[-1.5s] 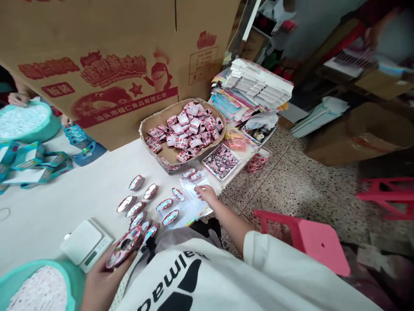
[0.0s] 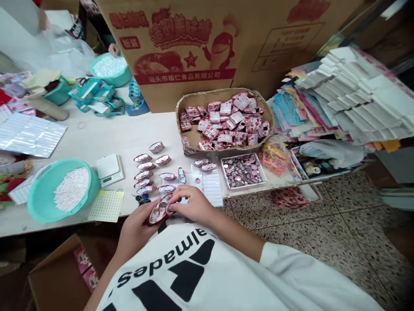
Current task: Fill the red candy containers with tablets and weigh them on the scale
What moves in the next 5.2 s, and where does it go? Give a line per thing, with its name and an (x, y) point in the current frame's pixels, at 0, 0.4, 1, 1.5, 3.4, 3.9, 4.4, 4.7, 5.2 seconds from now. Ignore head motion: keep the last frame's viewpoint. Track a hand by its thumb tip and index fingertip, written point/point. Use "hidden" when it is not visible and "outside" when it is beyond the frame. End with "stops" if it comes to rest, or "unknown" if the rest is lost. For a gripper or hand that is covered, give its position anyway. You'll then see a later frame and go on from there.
red strawberry candy container: (160, 211) (149, 216) (135, 215) (121, 214) (124, 185) (124, 185) (124, 185) (124, 185) hidden
small round pink cap: (169, 208) (160, 210) (150, 212) hidden hidden hidden hidden hidden hidden
holographic sticker sheet: (184, 187) (184, 187) (184, 187) (184, 187) (184, 187) (179, 191) (171, 190) (171, 183) (91, 158)
left hand: (160, 218)/(159, 202) (150, 218)/(157, 203) (148, 222)/(152, 204) (135, 212)/(141, 204) (105, 195)/(105, 196) (98, 224)/(98, 224) (99, 199)/(102, 197) (103, 197)/(104, 195) (76, 167)/(97, 163)
right hand: (169, 207)/(168, 204) (159, 211)/(161, 207) (146, 217)/(143, 200) (135, 217)/(139, 206) (197, 204)/(199, 204) (196, 189)/(200, 190) (183, 178)/(187, 180) (186, 177)/(187, 178) (93, 185)/(88, 187)

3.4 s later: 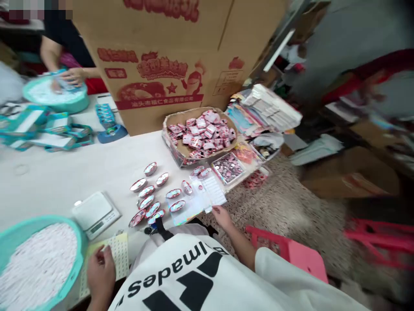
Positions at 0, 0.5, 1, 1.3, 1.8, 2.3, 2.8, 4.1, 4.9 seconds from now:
holographic sticker sheet: (189, 203) (188, 205) (187, 204) (194, 194) (130, 190) (124, 200) (130, 232) (171, 215) (182, 203)
left hand: (112, 243)/(108, 247) (119, 283)/(113, 287) (110, 251)/(107, 248) (115, 245)/(111, 244) (130, 201)/(134, 194) (108, 226)/(107, 211) (83, 233)/(91, 224) (131, 220)/(135, 209) (128, 216)/(135, 211)
right hand: (211, 208)/(212, 208) (202, 197)/(205, 197) (193, 189)/(196, 190) (201, 186)/(205, 185) (140, 220)/(134, 224) (101, 223)/(78, 227) (111, 223)/(103, 222) (139, 222)/(139, 224) (138, 210)/(137, 208)

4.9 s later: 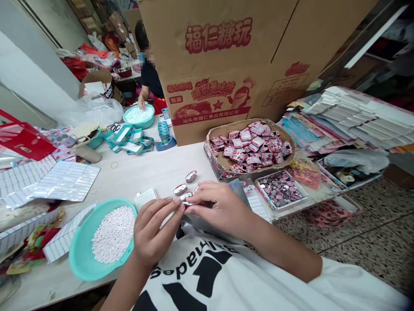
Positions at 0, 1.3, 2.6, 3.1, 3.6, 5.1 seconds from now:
holographic sticker sheet: (223, 214) (230, 210) (234, 185) (247, 193) (238, 203) (238, 203)
thin seal sticker: hidden (186, 207) (168, 215) (175, 222) (175, 219) (179, 219)
left hand: (177, 213)/(184, 210) (184, 215)/(189, 215) (159, 217)/(158, 216) (170, 216)/(168, 220) (170, 221)/(171, 224) (174, 219)/(175, 218)
right hand: (186, 209)/(185, 208) (189, 211)/(188, 210) (246, 165)/(248, 163) (220, 187)/(219, 179) (178, 214)/(178, 218) (181, 215)/(180, 215)

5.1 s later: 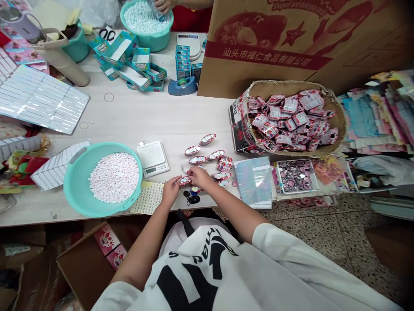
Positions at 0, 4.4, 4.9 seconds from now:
strawberry-print display box with white lid: hidden (361, 198) outside
left hand: (181, 179)/(180, 178) (356, 209)/(357, 210) outside

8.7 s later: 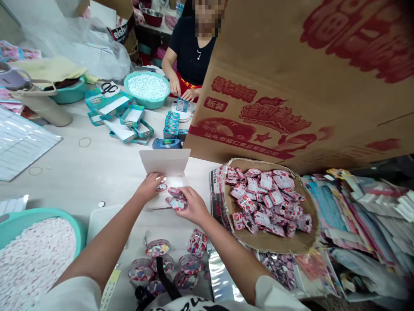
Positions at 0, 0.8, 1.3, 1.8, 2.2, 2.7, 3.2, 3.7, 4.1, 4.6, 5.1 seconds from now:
strawberry-print display box with white lid: (166, 179) (166, 179) (166, 179) (166, 177) (173, 210) stops
red strawberry candy container: (177, 194) (169, 175) (170, 174) (183, 206) stops
red strawberry candy container: (160, 179) (157, 177) (156, 177) (163, 207) stops
red strawberry candy container: (176, 204) (170, 182) (171, 182) (183, 214) stops
red strawberry candy container: (160, 187) (159, 185) (158, 183) (164, 215) stops
red strawberry candy container: (157, 249) (157, 249) (157, 249) (157, 249) (157, 249) (160, 249) (161, 246) (163, 246) (162, 247) (169, 223) (167, 222)
red strawberry candy container: (162, 263) (162, 263) (162, 263) (162, 263) (162, 263) (163, 265) (164, 261) (164, 263) (165, 262) (169, 234) (166, 234)
red strawberry candy container: (190, 264) (190, 264) (190, 264) (190, 264) (190, 264) (185, 263) (188, 267) (190, 266) (184, 225) stops
red strawberry candy container: (186, 281) (186, 281) (186, 281) (186, 281) (186, 281) (181, 282) (183, 283) (186, 281) (183, 239) (184, 232) (183, 234)
left hand: (162, 189)/(167, 178) (156, 188)/(164, 175) (157, 185)/(163, 173) (154, 193)/(151, 184) (156, 223)/(154, 214) (164, 267)/(165, 242) (160, 264)/(162, 247) (161, 266)/(168, 244) (164, 265)/(164, 246) (166, 239)/(170, 221) (164, 239)/(170, 218)
right hand: (178, 211)/(177, 190) (175, 182)/(165, 171) (179, 181)/(170, 176) (180, 193)/(184, 181) (193, 226)/(190, 217) (187, 283)/(183, 256) (186, 285)/(181, 259) (186, 291)/(187, 264) (186, 243)/(181, 224) (185, 238)/(180, 217) (187, 244)/(177, 222)

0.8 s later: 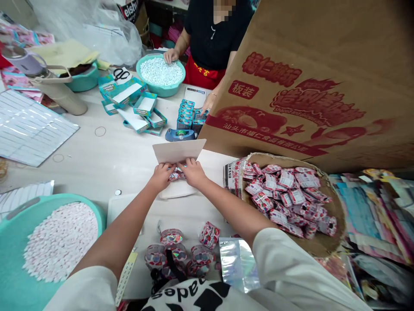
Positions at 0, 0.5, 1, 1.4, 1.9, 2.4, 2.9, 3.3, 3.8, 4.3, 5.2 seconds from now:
strawberry-print display box with white lid: (179, 170) (179, 170) (179, 169) (185, 202) stops
red strawberry candy container: (182, 167) (184, 166) (196, 199) stops
red strawberry candy container: (170, 168) (169, 168) (176, 198) stops
red strawberry candy container: (183, 175) (183, 174) (196, 206) stops
red strawberry candy container: (172, 176) (171, 175) (177, 206) stops
red strawberry candy container: (171, 237) (171, 237) (171, 237) (171, 237) (173, 238) (174, 235) (176, 235) (176, 237) (182, 214) stops
red strawberry candy container: (177, 253) (177, 253) (177, 253) (177, 253) (177, 253) (177, 250) (177, 251) (178, 251) (182, 225) (179, 224) (178, 226)
red strawberry candy container: (201, 254) (201, 254) (201, 254) (201, 254) (196, 252) (199, 256) (202, 256) (197, 217) (195, 213) (195, 215) (193, 218)
red strawberry candy container: (199, 269) (199, 269) (199, 269) (199, 269) (193, 269) (194, 270) (198, 270) (196, 232) (197, 224) (196, 225) (194, 229)
left hand: (168, 179)/(176, 166) (170, 177)/(176, 164) (167, 184)/(163, 175) (169, 214)/(167, 204) (177, 254)/(178, 232) (173, 251)/(175, 236) (174, 253)/(180, 234) (177, 254)/(177, 236) (179, 230)/(183, 212) (177, 229)/(182, 209) (178, 229)/(181, 209)
right hand: (188, 175)/(177, 163) (191, 173)/(182, 168) (193, 185)/(196, 173) (206, 218)/(202, 209) (198, 271)/(195, 245) (198, 272)/(193, 249) (198, 278)/(200, 254) (199, 235)/(194, 217) (198, 230)/(193, 210) (199, 236)/(190, 213) (199, 234)/(189, 214)

